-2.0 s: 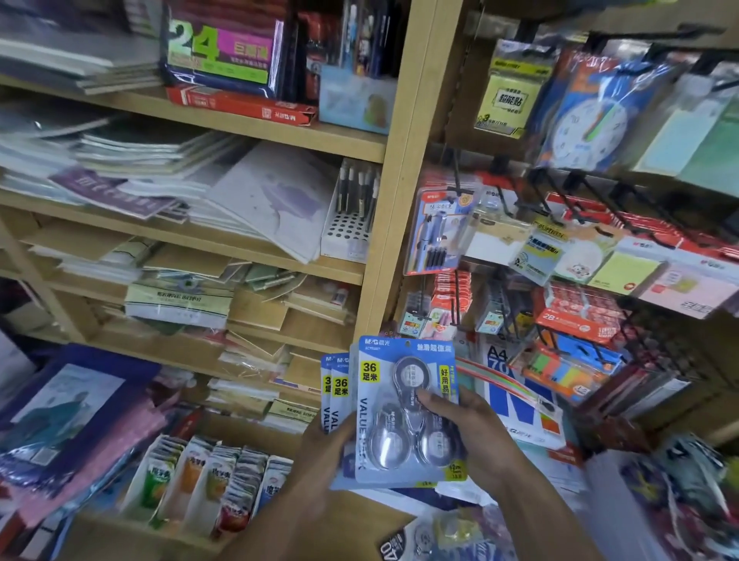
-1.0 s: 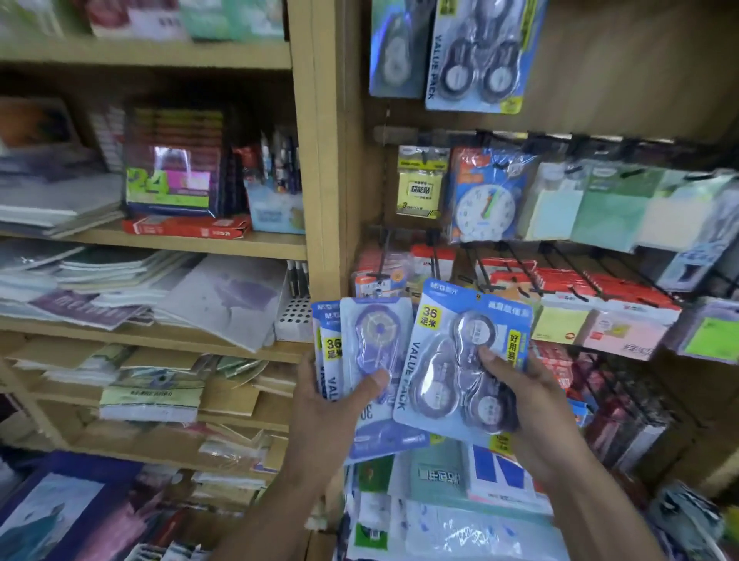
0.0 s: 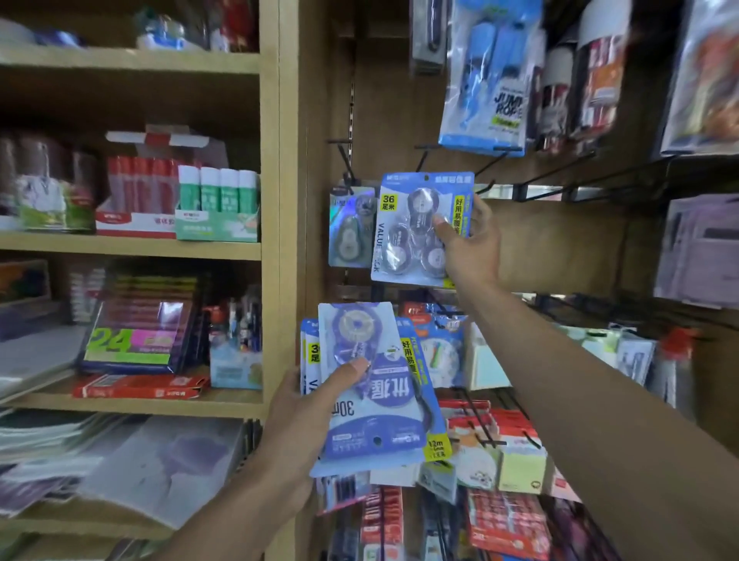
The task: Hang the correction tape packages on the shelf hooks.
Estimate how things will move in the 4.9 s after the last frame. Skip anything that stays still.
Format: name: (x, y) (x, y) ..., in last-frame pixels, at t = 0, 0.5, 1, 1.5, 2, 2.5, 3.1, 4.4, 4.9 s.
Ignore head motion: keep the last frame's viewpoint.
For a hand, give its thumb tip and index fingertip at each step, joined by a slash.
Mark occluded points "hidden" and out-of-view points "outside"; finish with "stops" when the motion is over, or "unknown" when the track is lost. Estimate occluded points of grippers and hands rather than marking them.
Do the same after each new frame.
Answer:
purple 30m correction tape pack: (369, 382) (379, 369) (392, 369) (398, 392) (420, 415) (396, 405) (424, 351) (496, 228) (494, 227)
blue three-piece correction tape value pack: (420, 387) (433, 379) (441, 383) (452, 406) (418, 496) (378, 468) (385, 461) (422, 321) (420, 275)
left hand: (370, 363)/(350, 353) (380, 353)/(358, 344) (391, 353)/(365, 344) (394, 385)/(379, 368) (402, 435)/(399, 415) (362, 436)/(356, 420) (374, 439)/(366, 427) (409, 310)/(391, 298) (414, 258)/(400, 251)
right hand: (434, 219)/(461, 201) (435, 217)/(455, 198) (428, 226)/(430, 204) (401, 271)/(400, 253) (410, 397)/(418, 357) (421, 390)/(454, 390) (435, 369)/(445, 313) (484, 240)/(529, 206) (485, 240)/(525, 205)

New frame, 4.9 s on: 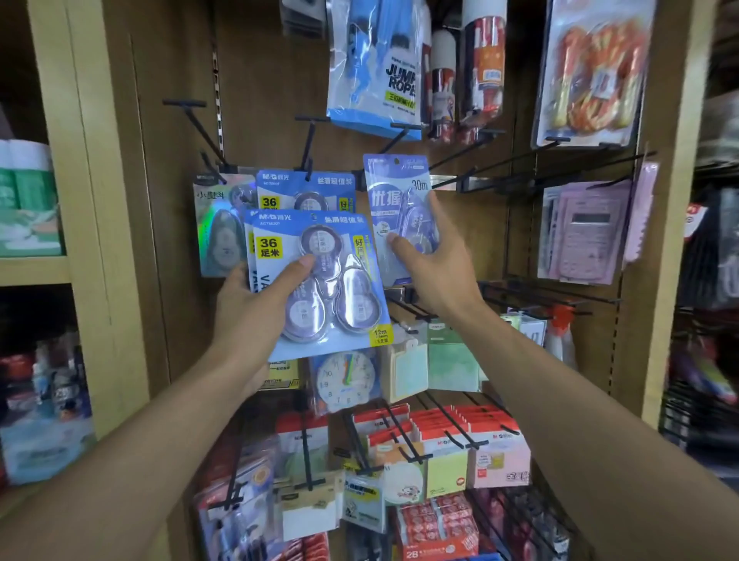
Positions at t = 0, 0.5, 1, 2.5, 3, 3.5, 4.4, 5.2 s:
purple 30m correction tape pack: (401, 217) (387, 220) (376, 222) (364, 216) stops
blue three-piece correction tape value pack: (321, 281) (307, 296) (310, 301) (306, 314) (314, 217) (312, 227) (309, 233) (293, 239)
blue three-piece correction tape value pack: hidden hidden hidden (212, 322) (273, 358) (252, 379) (244, 367) (229, 350)
left hand: (311, 260)/(293, 253) (307, 272)/(288, 265) (304, 273)/(292, 271) (258, 318)/(231, 313) (266, 350)/(233, 341) (251, 376)/(213, 358) (236, 365)/(206, 346) (206, 340)/(193, 341)
right hand: (392, 233)/(430, 192) (375, 242)/(417, 203) (358, 242)/(387, 202) (321, 322)/(357, 258) (310, 224)/(357, 179) (313, 231)/(352, 192) (312, 253)/(343, 209) (236, 386)/(270, 298)

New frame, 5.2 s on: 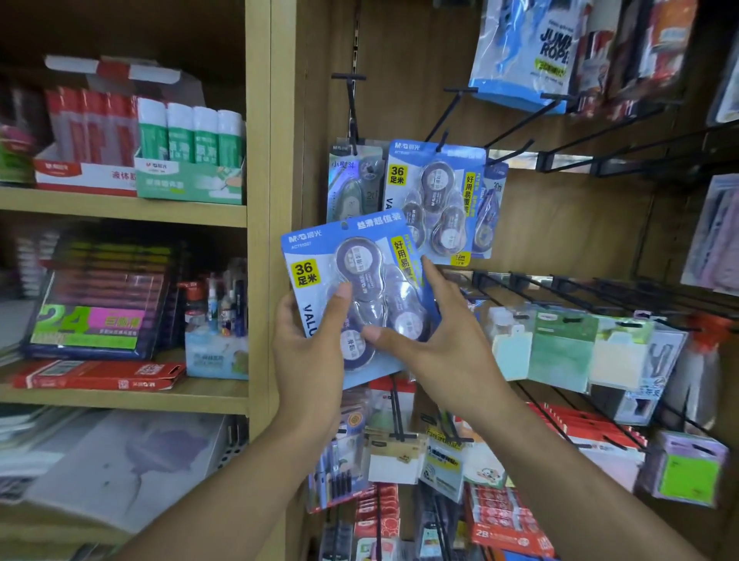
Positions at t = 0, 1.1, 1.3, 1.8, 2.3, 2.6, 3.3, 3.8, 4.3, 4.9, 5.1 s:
blue three-piece correction tape value pack: (363, 298) (443, 190) (445, 196) (436, 204) (435, 203) (439, 190) hidden hidden hidden hidden hidden
blue three-piece correction tape value pack: hidden (377, 333) (382, 332) (371, 345) (398, 327) (416, 293) (455, 186) (441, 201) stops
left hand: (344, 287)/(333, 286) (336, 310)/(345, 310) (341, 311)/(347, 311) (332, 328)/(338, 328) (357, 307)/(362, 307) (377, 273)/(389, 273) (442, 214)/(400, 168) (430, 223)/(387, 174) (426, 231)/(398, 166) (429, 230)/(403, 168) (431, 228)/(403, 170)
right hand: (367, 329)/(407, 256) (442, 201)/(496, 153) (445, 206)/(494, 162) (436, 225)/(471, 182) (439, 226)/(469, 187) (471, 224)/(491, 195) (458, 210)/(514, 163) (446, 216)/(485, 177) (435, 216)/(471, 167) (439, 219)/(470, 165) (438, 226)/(469, 171)

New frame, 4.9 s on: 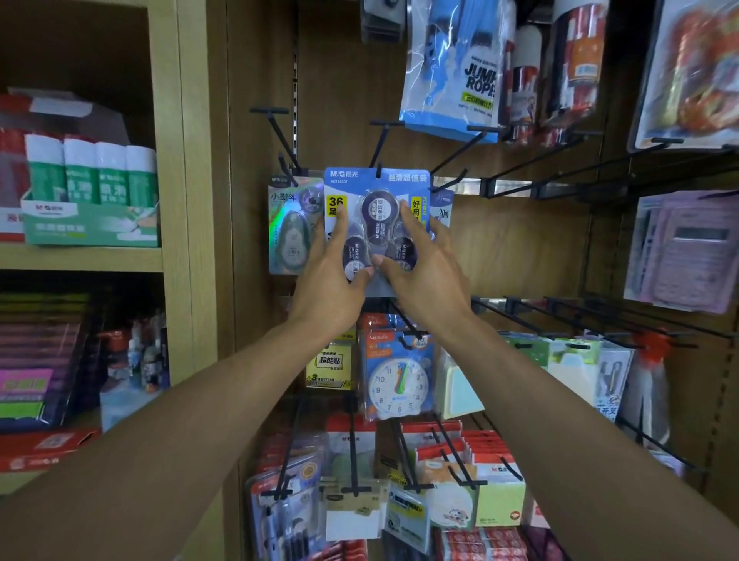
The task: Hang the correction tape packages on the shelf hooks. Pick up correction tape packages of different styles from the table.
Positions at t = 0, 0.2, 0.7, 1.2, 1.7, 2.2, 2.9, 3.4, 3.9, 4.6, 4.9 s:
left hand: (370, 264)/(339, 201) (372, 262)/(339, 203) (366, 293)/(332, 234) outside outside outside outside outside outside outside outside
right hand: (380, 252)/(407, 196) (379, 260)/(407, 202) (388, 293)/(417, 235) outside/(408, 543) outside outside outside outside outside outside outside

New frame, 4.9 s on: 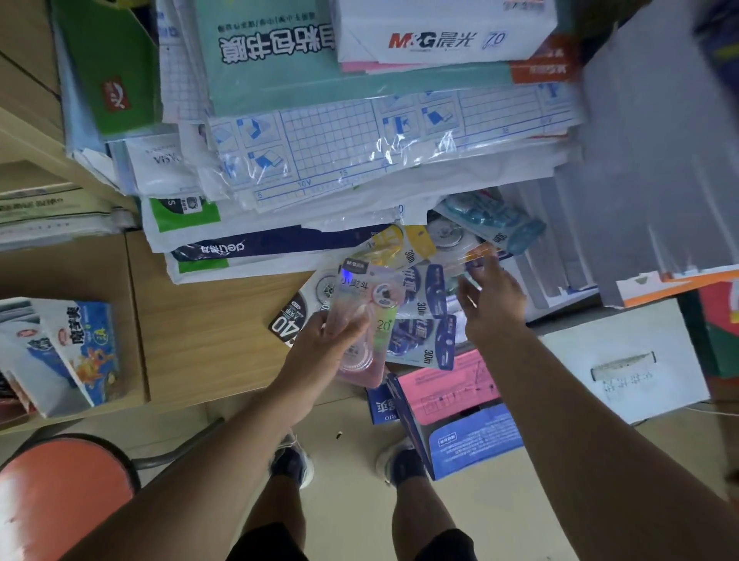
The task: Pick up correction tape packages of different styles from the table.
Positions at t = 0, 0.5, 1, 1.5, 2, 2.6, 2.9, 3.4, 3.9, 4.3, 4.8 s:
teal 30m correction tape pack: (491, 221) (497, 235) (358, 344) (299, 342) (293, 347) (294, 348) (287, 344) (249, 334) (279, 313) (266, 308) (277, 291)
yellow 30m correction tape pack: (393, 248) (393, 248) (393, 248) (379, 257) (367, 261) (373, 261) (372, 263) (334, 285) (313, 371) (302, 364) (293, 322)
purple 30m correction tape pack: (418, 290) (418, 290) (418, 290) (418, 290) (418, 290) (418, 290) (418, 290) (372, 316) (369, 380) (370, 387) (322, 378)
left hand: (369, 318)/(355, 319) (365, 316)/(347, 317) (353, 326)/(349, 335) (317, 339)/(299, 343) (302, 343)/(288, 348) (303, 348)/(292, 349) (297, 343)/(288, 346) (265, 327)/(250, 338) (286, 324)/(302, 334) (310, 363)/(310, 339) (312, 346)/(325, 341)
right hand: (484, 248)/(473, 262) (513, 272)/(511, 265) (405, 309)/(399, 317) (399, 244)/(426, 245) (400, 260)/(405, 270) (405, 253)/(422, 285) (402, 261)/(412, 283) (374, 284)/(387, 289) (349, 336)/(355, 329) (350, 335)/(355, 326) (299, 328)/(325, 299)

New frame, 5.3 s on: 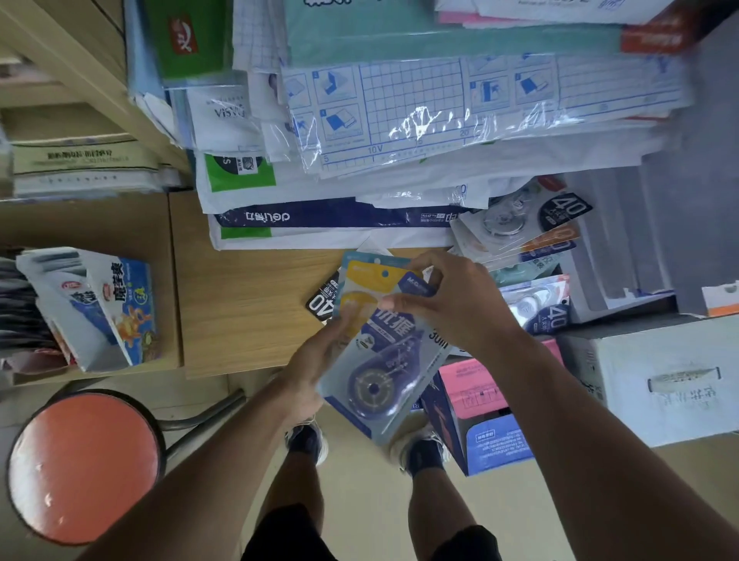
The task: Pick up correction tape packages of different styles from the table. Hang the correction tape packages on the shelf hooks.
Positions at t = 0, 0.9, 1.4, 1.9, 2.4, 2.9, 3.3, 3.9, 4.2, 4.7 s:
teal 30m correction tape pack: (364, 258) (360, 279) (319, 201) hidden hidden hidden hidden hidden hidden hidden
yellow 30m correction tape pack: (364, 289) (333, 316) (281, 272) hidden hidden hidden hidden hidden hidden hidden
purple 30m correction tape pack: (386, 361) (369, 357) (348, 326) hidden hidden hidden hidden hidden hidden hidden
purple 30m correction tape pack: hidden (449, 325) (517, 320) hidden hidden hidden hidden hidden hidden hidden
left hand: (365, 312)/(384, 317) (378, 365)/(372, 335) (344, 350)/(342, 299) unknown
right hand: (378, 299)/(405, 273) (469, 325)/(487, 332) (599, 267)/(597, 271) unknown

